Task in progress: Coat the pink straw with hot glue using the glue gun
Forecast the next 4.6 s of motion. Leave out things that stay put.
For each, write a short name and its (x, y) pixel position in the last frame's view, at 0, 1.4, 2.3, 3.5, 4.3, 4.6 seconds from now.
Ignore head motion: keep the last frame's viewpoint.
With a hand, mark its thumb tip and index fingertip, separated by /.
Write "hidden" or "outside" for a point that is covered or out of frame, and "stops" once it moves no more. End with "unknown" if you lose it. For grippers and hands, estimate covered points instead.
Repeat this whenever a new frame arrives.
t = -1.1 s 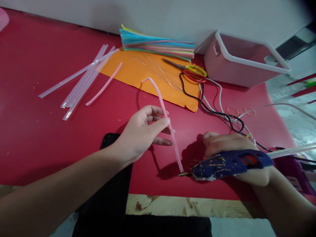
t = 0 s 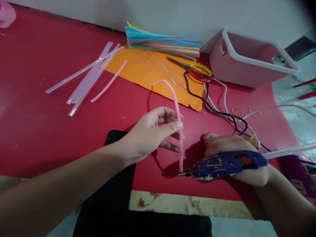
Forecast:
long bent pink straw: (178, 112) (174, 105) (171, 103) (173, 102) stops
blue hot glue gun: (225, 165) hidden (243, 138) (225, 148) stops
left hand: (184, 124)/(178, 121) (185, 119)/(175, 117) (185, 121)/(178, 120) (195, 132)/(182, 125) (197, 131)/(183, 126) (198, 131)/(183, 128)

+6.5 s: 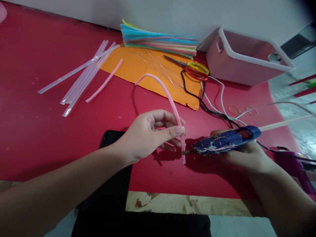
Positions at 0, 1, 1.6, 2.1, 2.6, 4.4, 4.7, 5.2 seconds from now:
long bent pink straw: (172, 103) (174, 106) (167, 100) (168, 102) (170, 102) (165, 95) (166, 96) (170, 100)
blue hot glue gun: (224, 141) (225, 139) (229, 146) (221, 147) (221, 145) stops
left hand: (191, 132)/(181, 130) (190, 133)/(180, 131) (189, 130)/(175, 124) (191, 131)/(177, 126) (188, 129)/(178, 128) (181, 121)/(174, 120) (181, 122)/(174, 121) (187, 130)/(178, 127)
right hand: (214, 154)/(214, 150) (214, 149)/(212, 148) (220, 161)/(220, 153) (214, 158)/(215, 156) (212, 156)/(211, 153) (212, 156)/(220, 157) stops

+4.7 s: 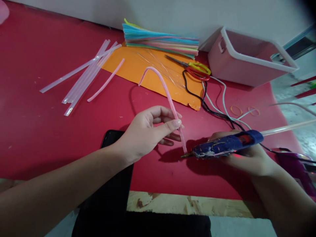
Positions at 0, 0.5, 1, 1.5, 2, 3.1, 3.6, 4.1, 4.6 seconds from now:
long bent pink straw: (168, 95) (173, 100) (175, 102) (175, 103) (172, 101) (178, 103) stops
blue hot glue gun: (225, 145) (225, 145) (226, 144) (237, 138) (234, 149) (228, 148) (230, 146) (232, 145) (232, 145)
left hand: (183, 122)/(176, 121) (189, 130)/(180, 127) (191, 132)/(181, 132) (192, 133)/(181, 132) (189, 129)/(179, 127) (191, 134)/(185, 134) stops
right hand: (215, 156)/(219, 158) (214, 157)/(221, 158) (215, 156)/(223, 159) (221, 149)/(220, 143) (225, 162)/(219, 159) (216, 159)/(222, 161) (218, 159)/(225, 161) (223, 160)/(221, 153) (225, 157)/(224, 158)

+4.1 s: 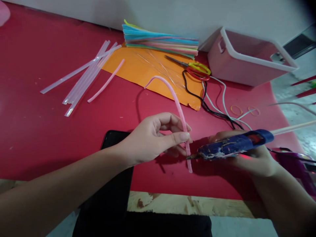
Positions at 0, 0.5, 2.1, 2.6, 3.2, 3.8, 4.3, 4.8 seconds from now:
long bent pink straw: (178, 105) (178, 105) (171, 102) (168, 98) (165, 102) (173, 106) stops
blue hot glue gun: (232, 145) (232, 145) (259, 128) (248, 130) (235, 133) (273, 148) (276, 157) (239, 158)
left hand: (190, 134)/(185, 135) (192, 135)/(185, 135) (195, 136)/(182, 131) (195, 133)/(182, 127) (190, 123)/(182, 123) (189, 118)/(183, 117) (190, 118)/(186, 119) (195, 127)/(182, 125)
right hand: (223, 160)/(221, 153) (225, 157)/(224, 158) (216, 141)/(212, 134) unknown

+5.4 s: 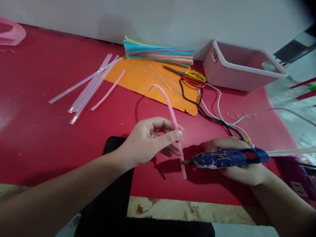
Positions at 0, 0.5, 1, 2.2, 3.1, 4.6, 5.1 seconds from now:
long bent pink straw: (173, 115) (178, 119) (179, 123) (181, 125) (170, 115) (174, 118) (175, 118)
left hand: (190, 134)/(180, 135) (196, 141)/(183, 140) (201, 143)/(185, 143) (191, 144)/(181, 147) (188, 136)/(177, 137) (188, 138)/(180, 140) (188, 139)/(182, 141)

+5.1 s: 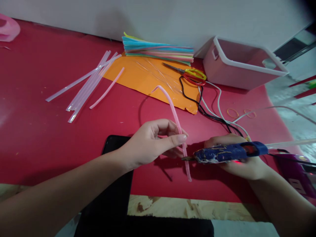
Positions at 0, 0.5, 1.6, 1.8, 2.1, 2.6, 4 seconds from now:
long bent pink straw: (175, 117) (172, 116) (163, 107) (166, 109) (188, 84) (228, 75) (216, 56)
blue hot glue gun: (226, 153) (250, 140) (199, 140) stops
left hand: (188, 137)/(182, 139) (187, 133)/(178, 135) (190, 131)/(179, 131) (192, 131)/(180, 133) (200, 154)/(189, 146) (196, 147)/(186, 144) (183, 153)/(171, 156)
right hand: (212, 162)/(208, 161) (217, 143)/(216, 136) (198, 156)/(199, 158) (196, 158)/(197, 161) (207, 149)/(209, 153) (206, 129)/(196, 135) (191, 122)/(190, 126)

